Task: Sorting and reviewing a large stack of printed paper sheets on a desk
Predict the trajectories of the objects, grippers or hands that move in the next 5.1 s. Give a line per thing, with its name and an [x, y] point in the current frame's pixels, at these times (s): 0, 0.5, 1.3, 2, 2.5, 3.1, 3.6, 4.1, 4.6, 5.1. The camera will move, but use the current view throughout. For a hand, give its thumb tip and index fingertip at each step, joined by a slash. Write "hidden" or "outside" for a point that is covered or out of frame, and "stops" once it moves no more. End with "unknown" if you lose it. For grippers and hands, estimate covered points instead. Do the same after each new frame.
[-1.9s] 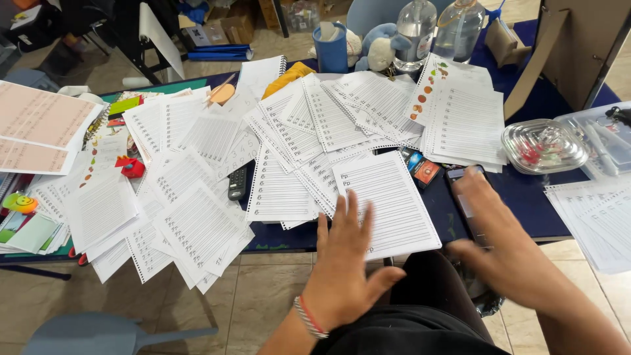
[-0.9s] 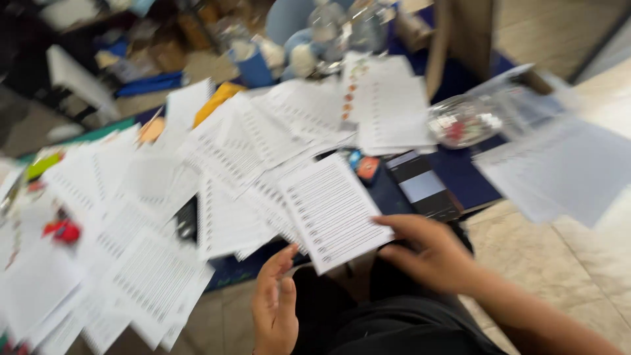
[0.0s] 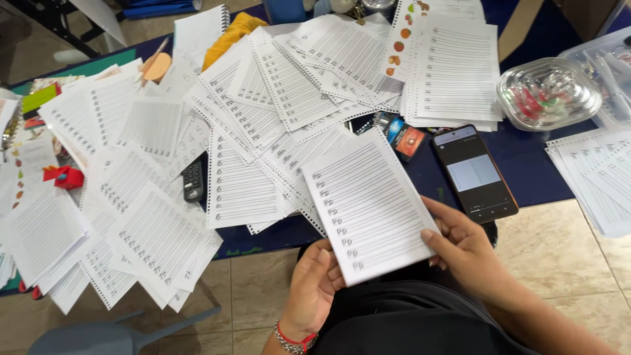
stack of Pp handwriting worksheets: [373, 207] [360, 230] [345, 237] [352, 243] [291, 250] [175, 283] [156, 288] [149, 286] [147, 285] [160, 282]
left hand: [324, 252]/[341, 244] [334, 246]/[331, 220] [311, 251]/[306, 224] [323, 261]/[319, 234] [284, 272]/[264, 243] [175, 306]/[175, 285] [161, 309]/[167, 290] [144, 308]/[150, 289] [139, 309]/[146, 291] [145, 304]/[150, 286]
right hand: [424, 234]/[420, 199] [435, 258]/[431, 222] [466, 225]/[487, 204] [425, 260]/[411, 207] [343, 280]/[340, 212] [401, 201]/[343, 185] [399, 189]/[346, 185] [344, 210]/[320, 181] [261, 155]/[246, 133] [265, 114]/[262, 109]

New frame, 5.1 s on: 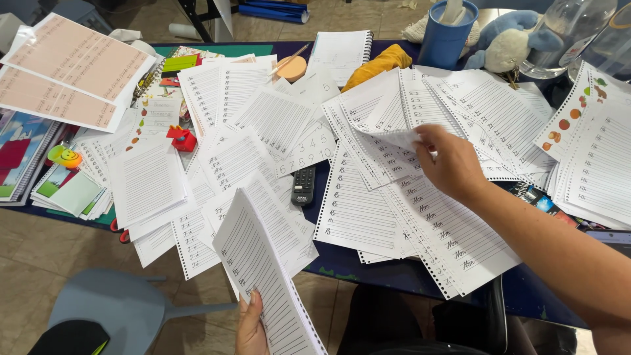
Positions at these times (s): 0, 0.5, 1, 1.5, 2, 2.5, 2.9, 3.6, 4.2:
stack of Pp handwriting worksheets: [266, 274] [268, 277] [274, 276] [276, 277] [279, 277] stops
left hand: [252, 293]/[249, 273] [252, 295]/[246, 273] [257, 294]/[249, 272] [258, 293]/[250, 271] [261, 291]/[253, 269] stops
right hand: [416, 145]/[414, 140] [424, 160]/[409, 150] [422, 163]/[414, 156] [428, 144]/[426, 138] [427, 172]/[417, 154] [422, 170]/[417, 162] [425, 166]/[417, 158] [433, 153]/[424, 147] [394, 176]/[393, 163]

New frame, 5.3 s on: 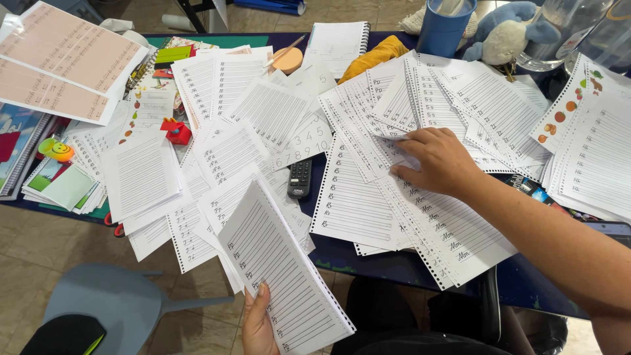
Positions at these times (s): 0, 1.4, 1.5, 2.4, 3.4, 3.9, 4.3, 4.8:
right hand: [394, 172]/[396, 145] [396, 168]/[396, 146] [394, 170]/[395, 148] [401, 172]/[392, 155] [409, 156]/[397, 150] [403, 152]/[400, 147] [395, 170]/[388, 155] [398, 176]/[394, 169]

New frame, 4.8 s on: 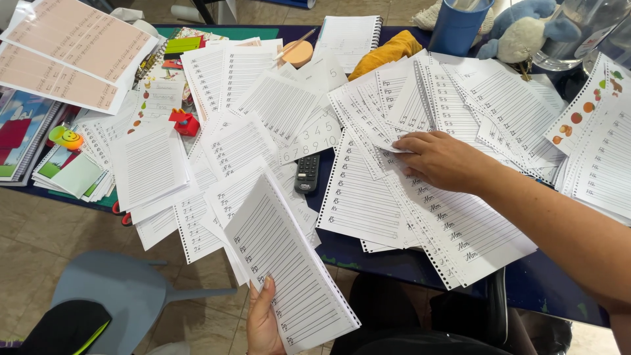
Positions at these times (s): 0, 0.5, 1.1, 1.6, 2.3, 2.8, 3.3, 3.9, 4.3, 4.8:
fanned pile of Pp and other letter worksheets: [379, 114] [379, 122] [375, 120] [376, 119] [376, 117] [376, 117] [376, 114] [373, 114] [374, 112] [381, 99]
right hand: [408, 173]/[403, 167] [405, 193]/[397, 178] [408, 162]/[401, 158] [400, 186]/[395, 157] [414, 164]/[409, 159] [407, 160]/[401, 153] [393, 174]/[389, 156] [373, 184]/[390, 166] [377, 172]/[379, 158] [417, 130]/[409, 102]

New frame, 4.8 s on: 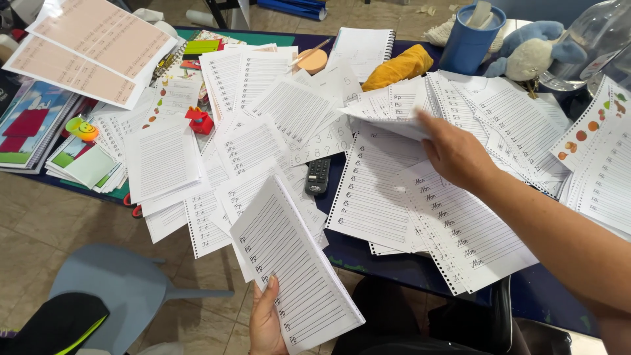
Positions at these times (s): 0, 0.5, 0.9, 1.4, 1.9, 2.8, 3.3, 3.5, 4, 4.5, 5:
stack of Pp handwriting worksheets: [293, 262] [293, 262] [287, 264] [303, 265] [314, 276] [320, 277] [318, 277] [317, 277] [313, 276] [292, 276] [259, 282]
fanned pile of Pp and other letter worksheets: [392, 108] [415, 95] [389, 131] stops
bunch of Mm handwriting worksheets: [466, 227] [466, 227] [466, 227] [466, 227] [476, 224] [482, 224] [470, 219] [482, 225] [478, 206] [488, 212] [491, 226]
left hand: [272, 278]/[267, 256] [272, 278]/[266, 254] [266, 281]/[259, 258] [282, 283]/[275, 254] [294, 298]/[285, 261] [298, 299]/[286, 262] [296, 299]/[283, 261] [296, 298]/[284, 259] [291, 298]/[283, 262] [273, 299]/[265, 264] [241, 305]/[235, 273]
right hand: [427, 140]/[420, 112] [443, 129]/[438, 124] [416, 190]/[403, 154] [500, 278]/[472, 259] [497, 251]/[494, 242] [480, 272]/[462, 252] [492, 242]/[493, 231] [495, 260]/[482, 251] [509, 235]/[497, 225] [523, 241]/[501, 220] [356, 249]/[363, 228]

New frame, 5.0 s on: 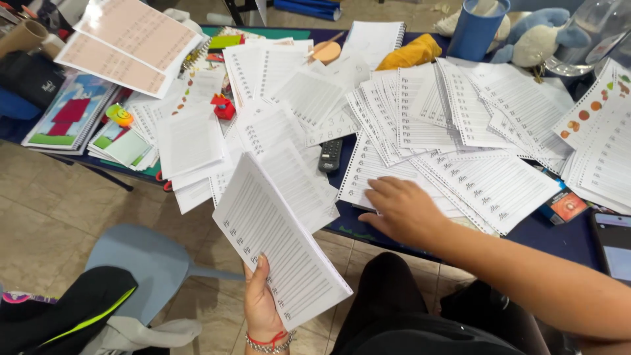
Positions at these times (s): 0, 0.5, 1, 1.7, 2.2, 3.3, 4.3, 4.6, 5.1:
bunch of cursive letter worksheets: [375, 176] [389, 162] [386, 168] [386, 167] [386, 153] [392, 146] [391, 164] [388, 166] [393, 161]
right hand: [366, 216]/[372, 197] [400, 164]/[394, 146] [391, 194]/[392, 169] [394, 184]/[398, 181] [411, 175]/[402, 164] [410, 171]/[416, 165] [399, 203]/[402, 183] [401, 198]/[400, 189] [425, 186]/[404, 176]

